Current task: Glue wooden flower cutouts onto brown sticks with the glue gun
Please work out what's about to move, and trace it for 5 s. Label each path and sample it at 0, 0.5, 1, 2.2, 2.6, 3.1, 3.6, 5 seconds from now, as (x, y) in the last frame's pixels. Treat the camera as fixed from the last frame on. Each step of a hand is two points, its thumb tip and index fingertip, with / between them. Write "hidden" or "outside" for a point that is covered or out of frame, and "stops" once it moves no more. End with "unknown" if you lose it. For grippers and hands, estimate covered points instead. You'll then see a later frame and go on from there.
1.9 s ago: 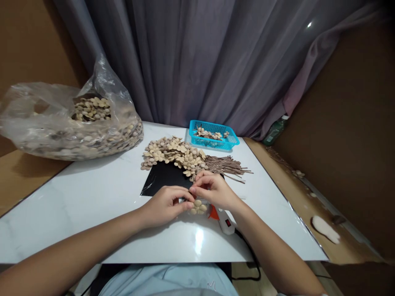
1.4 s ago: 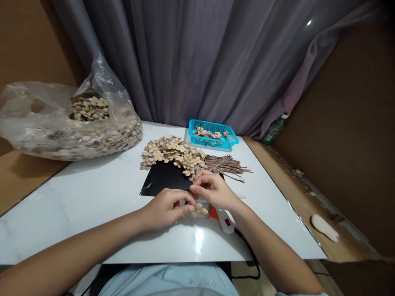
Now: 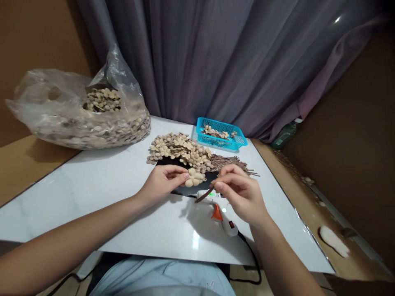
beige flower cutout: (194, 178) (194, 185) (194, 189) (193, 194) (195, 193) (197, 190) (197, 188) (195, 184)
folded brown stick strip: (205, 195) (192, 200) (190, 204) (188, 209) (192, 207) (194, 204) (195, 202) (194, 200)
left hand: (191, 176)/(189, 174) (194, 182)/(194, 181) (194, 186)/(195, 184) (195, 191)/(195, 191) (194, 190)/(194, 189) (196, 189)/(192, 187) (195, 186)/(191, 185) (196, 188)/(190, 182)
right hand: (217, 182)/(213, 185) (202, 191)/(197, 193) (199, 194)/(195, 196) (196, 196)/(198, 197) (196, 199)/(207, 196) (211, 189)/(217, 189) (261, 177)/(248, 187) (214, 187)/(210, 187)

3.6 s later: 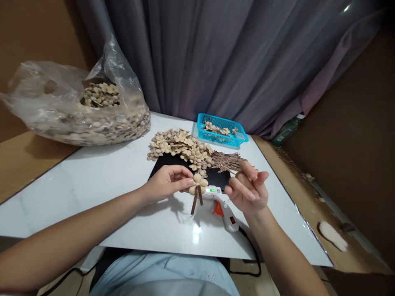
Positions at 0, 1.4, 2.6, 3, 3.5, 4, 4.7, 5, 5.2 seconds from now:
beige flower cutout: (198, 184) (197, 180) (198, 192) (199, 197) (201, 184) (203, 177) (195, 190) stops
folded brown stick strip: (196, 198) (196, 196) (188, 220) (192, 215) (192, 188) (195, 170) (191, 172) (203, 173) (202, 174)
left hand: (196, 182)/(192, 181) (197, 184)/(191, 178) (192, 206)/(199, 205) (194, 228)/(193, 205) (171, 168)/(176, 171) (190, 218)/(178, 214) (197, 185)/(192, 185) (196, 189)/(193, 183) (195, 187)/(190, 177)
right hand: (265, 172)/(250, 183) (216, 183)/(212, 183) (205, 203)/(201, 207) (205, 206)/(204, 209) (204, 186)/(205, 188) (206, 178)/(213, 174) (197, 188)/(199, 187) stops

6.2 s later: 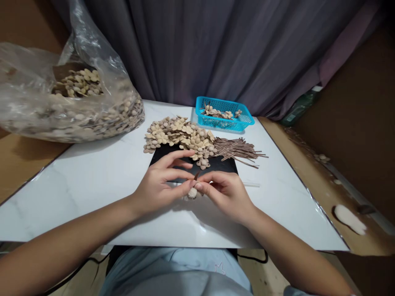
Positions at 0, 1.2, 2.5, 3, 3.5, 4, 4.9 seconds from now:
beige flower cutout: (193, 192) (194, 191) (192, 193) (190, 193) (180, 205) stops
folded brown stick strip: (196, 177) (191, 169) (190, 172) (191, 171) (189, 186) (184, 186) (184, 185)
left hand: (191, 183)/(194, 181) (188, 182)/(187, 181) (180, 174)/(175, 182) (182, 170)/(183, 175) (192, 185)/(185, 185) (192, 186)/(190, 188) (194, 195)/(187, 189)
right hand: (196, 185)/(194, 188) (198, 185)/(195, 190) (198, 186)/(197, 194) (196, 187)/(195, 191) (193, 194)/(196, 189) (201, 192)/(197, 195) (200, 199)/(193, 198)

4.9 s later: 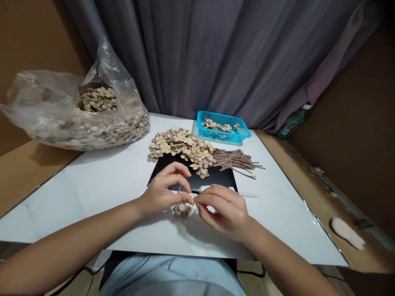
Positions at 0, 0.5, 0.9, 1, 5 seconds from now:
beige flower cutout: (182, 210) (182, 209) (182, 211) (181, 210) (187, 191)
folded brown stick strip: (185, 192) (193, 191) (172, 196) (178, 200) (195, 173)
left hand: (194, 201)/(188, 195) (190, 197)/(194, 194) (185, 192)/(186, 194) (180, 187)/(182, 192) (187, 181)/(191, 179)
right hand: (199, 205)/(193, 204) (194, 199)/(190, 202) (197, 195)/(195, 197) (202, 189)/(198, 192) unknown

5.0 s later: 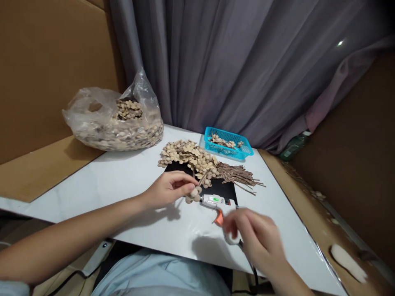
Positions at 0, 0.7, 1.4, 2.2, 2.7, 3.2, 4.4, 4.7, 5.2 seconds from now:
beige flower cutout: (194, 194) (204, 190) (204, 197) (204, 198) (204, 200) (205, 202) (208, 196) (210, 194) (205, 181)
folded brown stick strip: (202, 179) (209, 177) (194, 215) (198, 216) (198, 220) (199, 222) (204, 208) hidden hidden
left hand: (195, 185)/(197, 184) (199, 192)/(203, 182) (196, 197)/(199, 200) (195, 208)/(198, 207) (198, 204)/(197, 209) (197, 207)/(198, 211) (200, 203)/(204, 201) (204, 205)/(208, 193) (199, 187)/(199, 184)

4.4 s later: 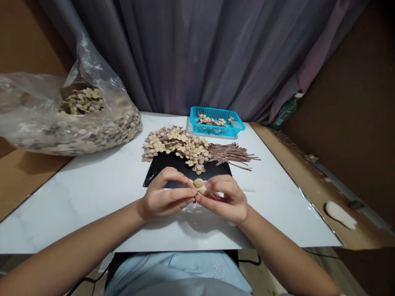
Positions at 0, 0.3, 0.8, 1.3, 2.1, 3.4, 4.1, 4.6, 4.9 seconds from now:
beige flower cutout: (199, 187) (200, 184) (193, 170) (192, 169) (194, 172) (194, 171) (193, 170) (190, 167) (189, 167)
white glue gun with orange trigger: hidden hidden (220, 193) (265, 184) (242, 201) (237, 202) (225, 209) (229, 210) (235, 211)
left hand: (190, 197)/(195, 194) (195, 198)/(198, 184) (188, 178)/(186, 175) (185, 176)/(187, 169) (187, 182)/(190, 175) (187, 181)/(190, 177) (186, 178)/(188, 175) (184, 175)/(184, 173) (183, 175)/(183, 173)
right hand: (200, 198)/(201, 202) (199, 195)/(206, 196) (220, 207)/(237, 213) (245, 198)/(246, 197) (230, 207)/(224, 203) (228, 208)/(223, 202) (230, 211)/(220, 202) (232, 212)/(223, 204) (233, 211)/(227, 206)

